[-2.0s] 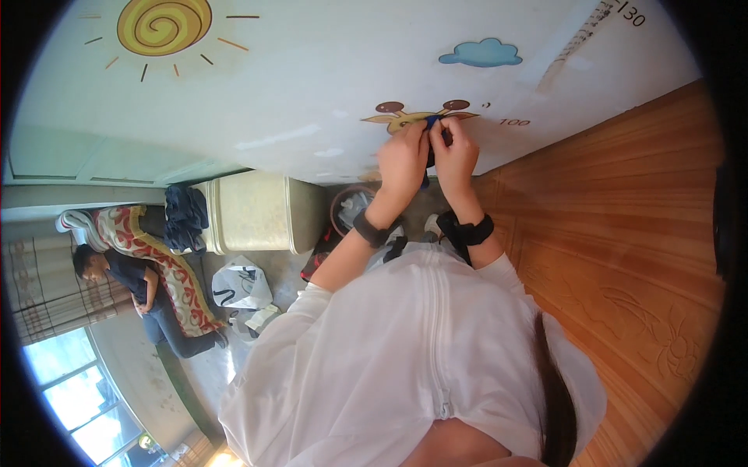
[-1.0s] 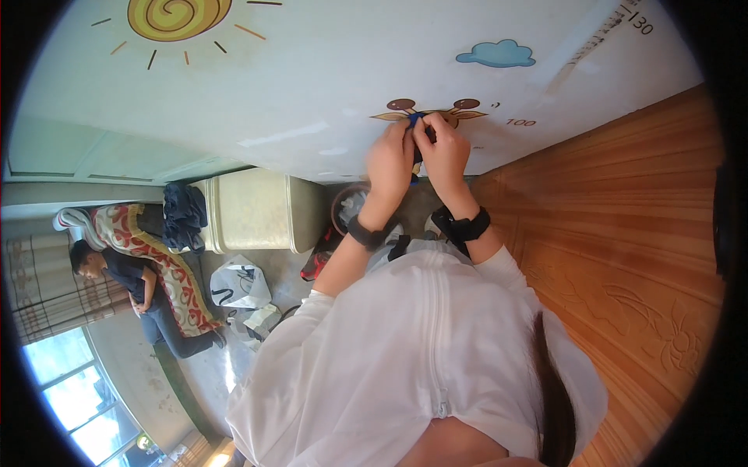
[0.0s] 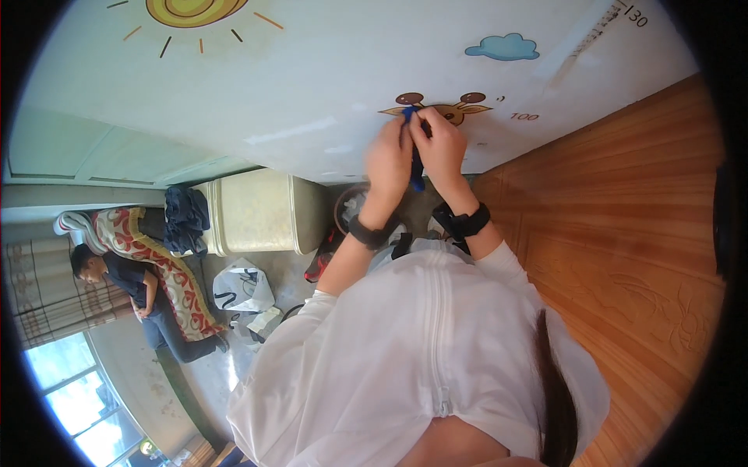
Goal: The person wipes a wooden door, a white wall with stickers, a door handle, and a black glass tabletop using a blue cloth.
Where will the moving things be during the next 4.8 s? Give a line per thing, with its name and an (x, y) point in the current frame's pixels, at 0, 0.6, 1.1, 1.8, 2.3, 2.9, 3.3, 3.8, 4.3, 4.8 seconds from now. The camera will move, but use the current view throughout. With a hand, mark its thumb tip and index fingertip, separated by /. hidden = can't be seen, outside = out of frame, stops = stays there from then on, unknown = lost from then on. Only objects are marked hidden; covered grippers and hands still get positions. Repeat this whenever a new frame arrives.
blue cloth: (415, 146) (432, 132) (462, 140) (448, 149) (420, 131) (447, 158) (475, 157) (475, 142) (440, 97) (207, 27)
left hand: (406, 132)/(403, 121) (426, 133)/(422, 121) (457, 130)/(456, 123) (445, 134)/(443, 127) (416, 136)/(415, 131) (443, 149)/(440, 142) (457, 155)/(453, 147) (450, 140)/(449, 125) (399, 122)/(394, 108) (219, 86)/(172, 75)
right hand: (414, 124)/(419, 125) (435, 124)/(439, 124) (467, 117)/(471, 122) (453, 123)/(457, 128) (421, 131)/(426, 132) (467, 147)/(472, 144) (502, 127)/(507, 123) (500, 125)/(508, 116) (426, 115)/(450, 67) (228, 85)/(189, 16)

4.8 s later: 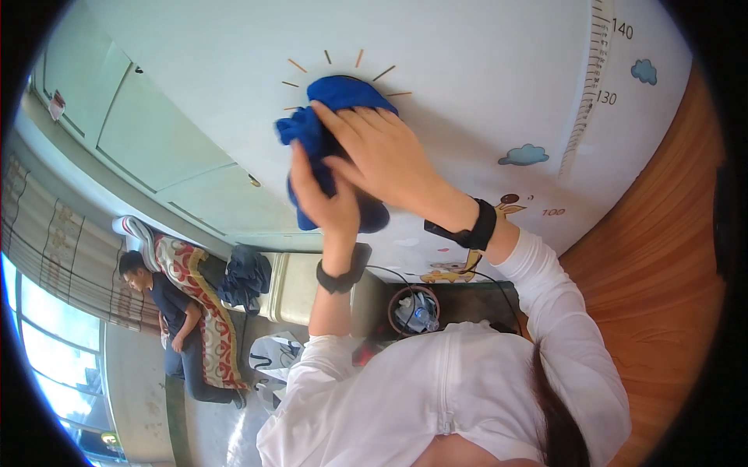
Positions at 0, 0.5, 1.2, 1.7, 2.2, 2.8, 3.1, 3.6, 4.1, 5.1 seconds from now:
blue cloth: (331, 123) (334, 117) (361, 101) (461, 203) (529, 294) (540, 445) (544, 458) (550, 442) (554, 431) (558, 431)
left hand: (328, 168)/(298, 148) (347, 153)/(323, 131) (357, 151)/(351, 114) (443, 247)/(432, 220) (458, 313)/(476, 298) (501, 387)/(505, 378) (551, 409)/(554, 402) (543, 450)/(555, 429) (537, 448)/(546, 441) (525, 442)/(527, 436)
right hand: (340, 168)/(327, 113) (348, 142)/(325, 101) (375, 131)/(355, 79) (435, 237)/(440, 193) (509, 317)/(550, 289) outside outside (533, 462)/(547, 457) (536, 454)/(544, 452) (561, 443)/(573, 436)

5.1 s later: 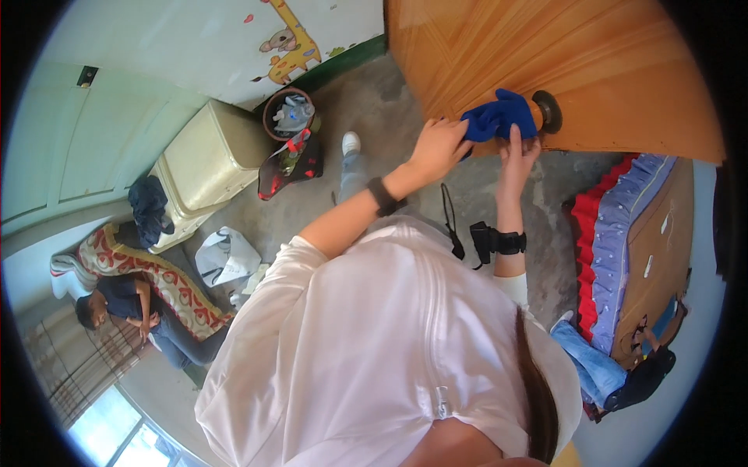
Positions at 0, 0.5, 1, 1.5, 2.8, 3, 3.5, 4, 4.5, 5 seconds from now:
blue cloth: (499, 118) (498, 137) (489, 129) (322, 94) (486, 44) (489, 19) (498, 7) (523, 5) (532, 7) outside
wooden door: (520, 41) (547, 10) outside outside outside outside outside outside outside outside
left hand: (469, 146)/(466, 138) (453, 168)/(448, 162) (429, 135)/(426, 132) (350, 94)/(346, 96) (480, 35)/(479, 28) (485, 18)/(483, 12) (489, 0)/outside (512, 10)/(507, 4) (529, 10)/(526, 5) outside
right hand: (515, 129)/(527, 127) (534, 126)/(551, 119) (523, 113)/(551, 98) (557, 119)/(557, 117) (582, 9)/(578, 17) outside/(574, 6) outside outside outside outside

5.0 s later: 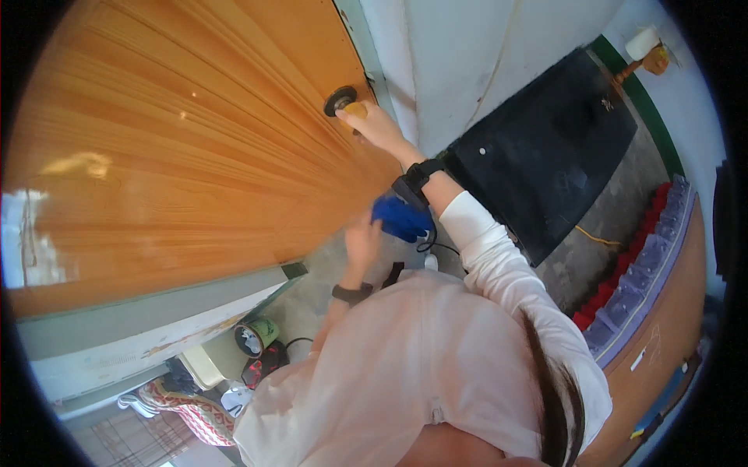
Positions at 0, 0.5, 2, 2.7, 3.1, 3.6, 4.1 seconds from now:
blue cloth: (401, 217) (335, 122) (509, 254) (492, 143) (492, 217) (528, 262) (511, 193)
wooden door: (175, 158) (240, 223) stops
left hand: (381, 225)/(376, 216) (341, 116)/(335, 108) (498, 247)/(496, 242) (481, 171)/(480, 166) (479, 246)/(478, 248) (521, 270)/(514, 272) (489, 208)/(484, 210)
right hand: (341, 116)/(353, 123) (408, 192)/(414, 187) (522, 265)/(522, 257) (526, 166)/(520, 159) (529, 254)/(524, 255) (549, 274)/(546, 272) (513, 189)/(511, 182)

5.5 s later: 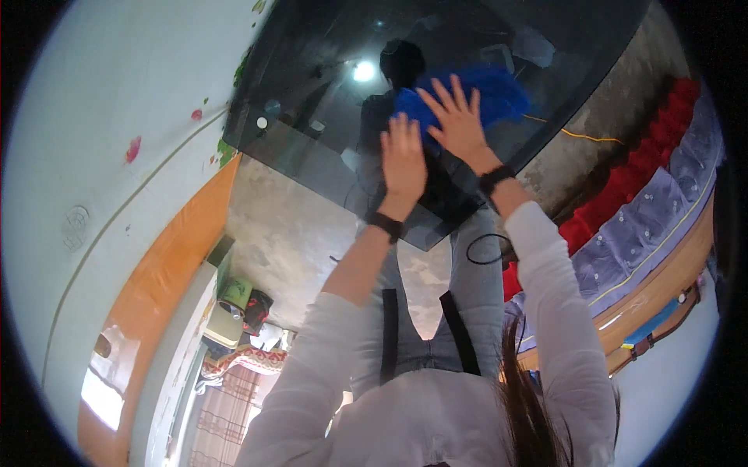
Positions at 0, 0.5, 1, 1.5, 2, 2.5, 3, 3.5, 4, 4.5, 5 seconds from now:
blue cloth: (462, 103) (414, 173) (426, 113) (479, 141) (429, 187) (444, 166) (548, 66) (457, 99) (381, 35) (514, 129) (418, 103)
left hand: (415, 148)/(411, 124) (389, 237)/(373, 216) (423, 167)/(395, 158) (441, 194)/(434, 185) (413, 239)/(402, 234) (452, 204)/(438, 199) (539, 98)/(529, 84) (466, 156)/(451, 145) (394, 86)/(370, 80) (507, 185)/(498, 174) (432, 163)/(413, 161)
right hand: (430, 129)/(419, 93) (390, 216)/(377, 195) (419, 146)/(404, 125) (452, 176)/(440, 159) (427, 218)/(414, 210) (464, 183)/(442, 165) (555, 91)/(546, 55) (475, 129)/(439, 114) (395, 63)/(357, 47) (526, 168)/(499, 152) (440, 139)/(406, 133)

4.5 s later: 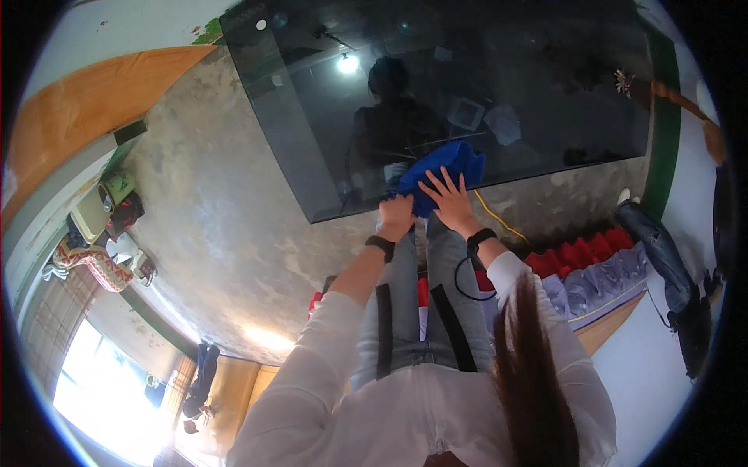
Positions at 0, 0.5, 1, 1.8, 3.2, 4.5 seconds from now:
blue cloth: (442, 175) (381, 105) (413, 179) (387, 210) (136, 203) (42, 215)
left hand: (407, 216)/(404, 203) (357, 159)/(342, 147) (407, 229)/(395, 218) (369, 218)/(363, 210) (134, 225)/(138, 220) (39, 236)/(38, 238)
right hand: (433, 210)/(418, 184) (377, 144)/(354, 120) (423, 213)/(410, 198) (395, 223)/(392, 199) (122, 190)/(121, 180) (55, 190)/(48, 185)

